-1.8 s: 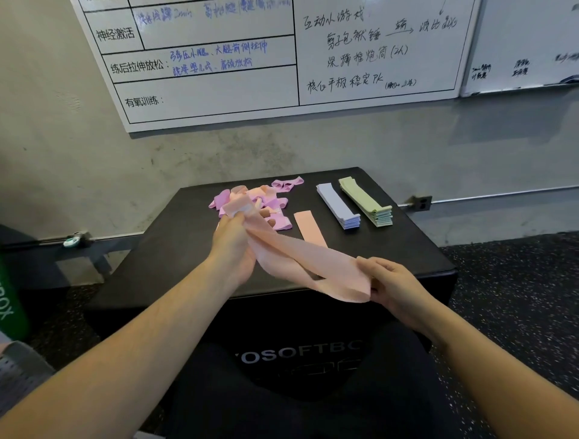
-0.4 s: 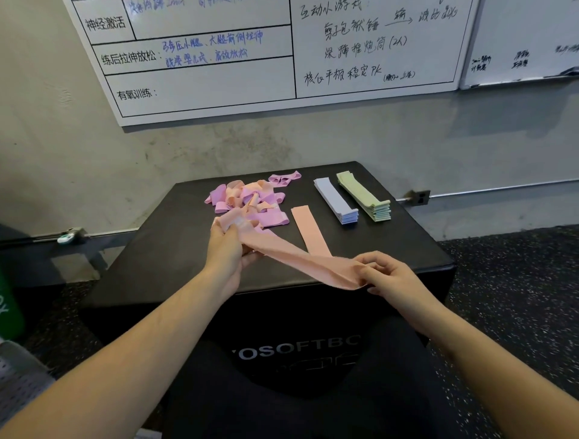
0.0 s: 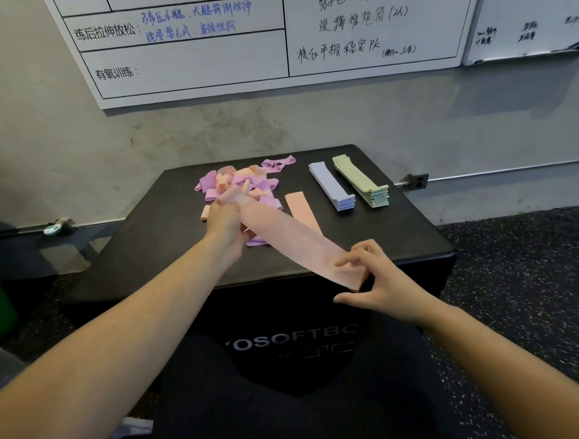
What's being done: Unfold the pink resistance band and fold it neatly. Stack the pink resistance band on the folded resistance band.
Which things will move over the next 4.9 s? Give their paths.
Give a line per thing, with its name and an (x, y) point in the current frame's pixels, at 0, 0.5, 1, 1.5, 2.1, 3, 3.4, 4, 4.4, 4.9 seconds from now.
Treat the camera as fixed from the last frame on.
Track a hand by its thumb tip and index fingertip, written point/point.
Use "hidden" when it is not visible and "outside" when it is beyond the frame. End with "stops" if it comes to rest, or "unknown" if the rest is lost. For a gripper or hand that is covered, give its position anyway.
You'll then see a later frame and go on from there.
peach-pink resistance band: (291, 238) (304, 228) (311, 221) (312, 219) (308, 226) (310, 226) (306, 223) stops
peach-pink resistance band: hidden hidden hidden hidden hidden hidden (223, 229) (223, 229) (217, 236) (214, 202)
left hand: (242, 212)/(245, 190) (261, 202)/(259, 189) (283, 191)/(281, 187) (294, 187)/(298, 180) (294, 189)/(294, 182) (294, 192)/(295, 189) (263, 218)/(267, 216) (215, 249)/(213, 241) (204, 241)/(204, 239) (209, 235)/(196, 230)
right hand: (337, 299)/(335, 270) (355, 264)/(350, 260) (342, 247)/(341, 245) (332, 238)/(328, 234) (326, 247)/(322, 244) (320, 253)/(316, 242) (320, 240)/(318, 234) (272, 240)/(261, 229) (236, 245)/(205, 230) (227, 202)/(219, 203)

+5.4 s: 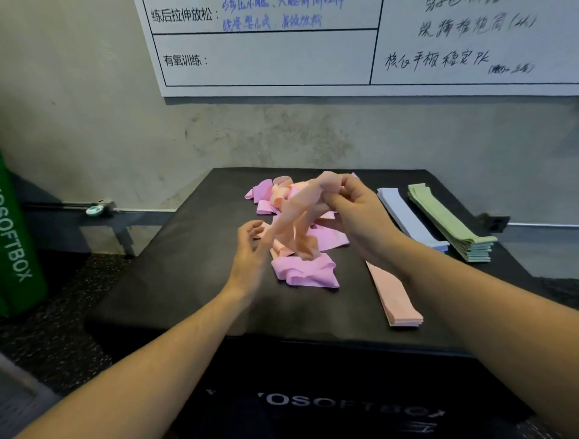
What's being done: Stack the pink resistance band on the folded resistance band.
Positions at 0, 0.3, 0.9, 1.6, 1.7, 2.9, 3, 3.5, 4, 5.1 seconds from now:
peach-pink resistance band: (297, 220) (323, 243) (457, 354) (488, 403) (495, 399) outside outside outside (532, 391) (433, 300)
left hand: (277, 229)/(266, 224) (322, 226)/(313, 213) (403, 261)/(397, 267) (435, 291)/(440, 300) (433, 280)/(430, 280) (456, 293)/(455, 296) (449, 291)/(461, 291) (463, 290)/(471, 280) (449, 274)/(472, 263) (350, 237)/(348, 219)
right hand: (328, 195)/(319, 189) (344, 216)/(332, 204) (436, 252)/(418, 239) (515, 269)/(494, 295) (518, 270)/(509, 309) (490, 301)/(489, 303) (492, 284)/(473, 278) (508, 248)/(491, 247) (486, 313)/(468, 303) (497, 389)/(472, 366)

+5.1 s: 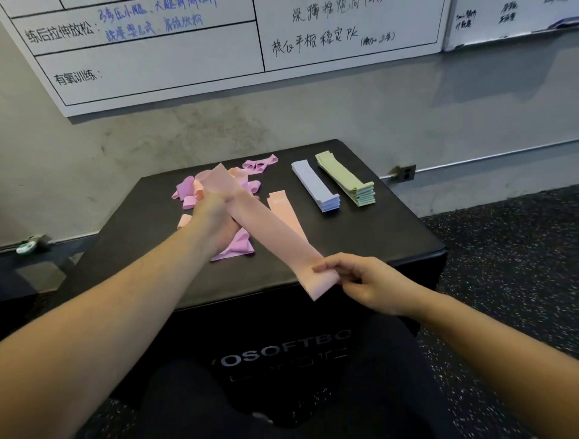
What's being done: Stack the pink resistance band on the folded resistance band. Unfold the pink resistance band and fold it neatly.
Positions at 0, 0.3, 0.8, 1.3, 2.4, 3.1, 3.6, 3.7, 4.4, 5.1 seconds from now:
peach-pink resistance band: (270, 231) (279, 222) (291, 209) (293, 206) (292, 213) (251, 227) stops
peach-pink resistance band: (185, 222) (185, 222) (185, 222) (185, 222) (185, 222) (185, 222) (198, 229) (201, 234) (206, 217) (207, 210)
left hand: (231, 205)/(232, 191) (242, 201)/(243, 188) (261, 184)/(262, 179) (268, 182)/(265, 179) (273, 194)/(272, 187) (210, 250)/(207, 244) (200, 249)/(195, 252) (200, 249)/(194, 254) (201, 246)/(196, 250) (220, 227)/(191, 196)
right hand: (343, 284)/(315, 271) (325, 269)/(317, 267) (323, 257)/(317, 252) (311, 249)/(309, 245) (307, 254)/(303, 248) (275, 232)/(264, 227) (203, 235)/(182, 229) (209, 239)/(188, 235) (213, 197)/(200, 199) (220, 192)/(205, 188)

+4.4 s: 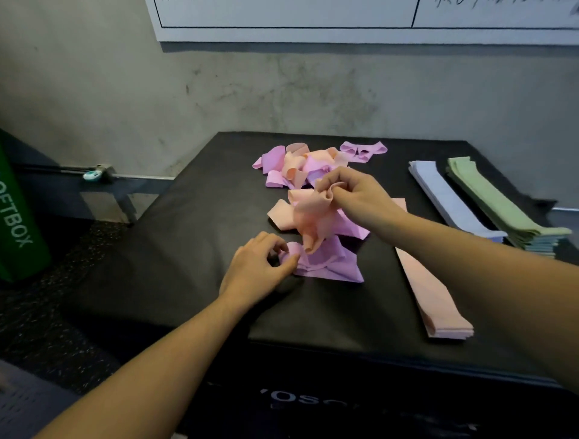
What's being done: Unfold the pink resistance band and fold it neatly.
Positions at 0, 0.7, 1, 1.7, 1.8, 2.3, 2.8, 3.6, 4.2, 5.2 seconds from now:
peach-pink resistance band: (312, 215) (332, 214) (323, 216) (307, 227) (322, 237) (482, 308) outside outside outside outside
purple resistance band: (346, 226) (375, 252) (348, 256) (379, 363) stops
left hand: (298, 255)/(287, 255) (348, 247)/(318, 187) (301, 228)/(317, 215) (277, 217)/(307, 207) (293, 231)/(328, 217) (475, 335)/(448, 283) outside/(564, 238) outside outside outside
right hand: (334, 191)/(317, 190) (361, 192)/(348, 183) (339, 211)/(336, 194) (319, 247)/(317, 235) (342, 253)/(349, 272) (560, 225)/(551, 230) outside outside outside outside

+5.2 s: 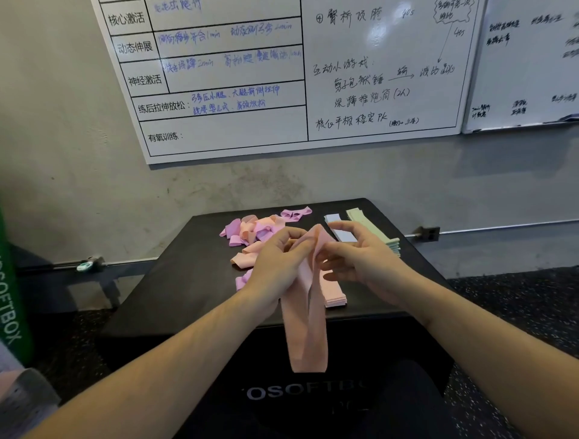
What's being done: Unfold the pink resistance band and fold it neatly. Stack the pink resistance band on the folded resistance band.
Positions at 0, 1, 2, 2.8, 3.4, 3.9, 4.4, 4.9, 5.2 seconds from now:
peach-pink resistance band: (307, 303) (344, 297) (324, 271) (327, 262) (331, 258) (324, 263) (323, 272) (326, 286) (326, 286)
left hand: (315, 234)/(317, 238) (335, 246)/(346, 237) (287, 239)/(295, 228) (292, 231)/(293, 227) (309, 236)/(306, 233) (309, 236)/(306, 231) (305, 242)/(304, 236) (289, 247)/(291, 244) (250, 277)/(248, 275)
right hand: (323, 246)/(323, 230) (322, 238)/(331, 235) (357, 302)/(355, 302) (377, 305)/(358, 291) (365, 286)/(359, 279) (335, 297)/(328, 294) (333, 300)/(330, 299) (336, 279)/(330, 275) (310, 274)/(303, 266)

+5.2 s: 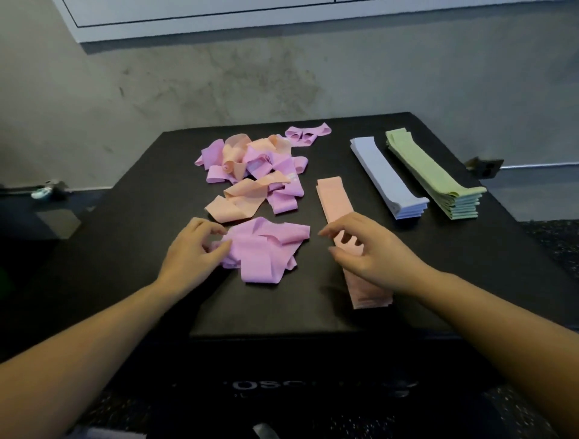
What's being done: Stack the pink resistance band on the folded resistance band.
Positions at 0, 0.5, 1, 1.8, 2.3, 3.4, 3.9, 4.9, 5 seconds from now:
peach-pink resistance band: (240, 199) (240, 199) (233, 207) (239, 227) (295, 238) (296, 353) (380, 373) (380, 355) (378, 340)
left hand: (230, 241)/(227, 238) (224, 249)/(216, 250) (223, 247)/(215, 249) (229, 222)/(207, 179) (266, 218)/(279, 218) (344, 265)/(349, 248) (350, 316)/(368, 279) (271, 242)/(339, 255) (299, 278)/(334, 277)
right hand: (330, 251)/(319, 237) (224, 228)/(216, 191) (237, 200)/(229, 199) (243, 216)/(217, 193) (306, 229)/(296, 220) (360, 294)/(332, 264) (457, 197)/(426, 239) (521, 249)/(484, 249) (554, 224)/(510, 231)

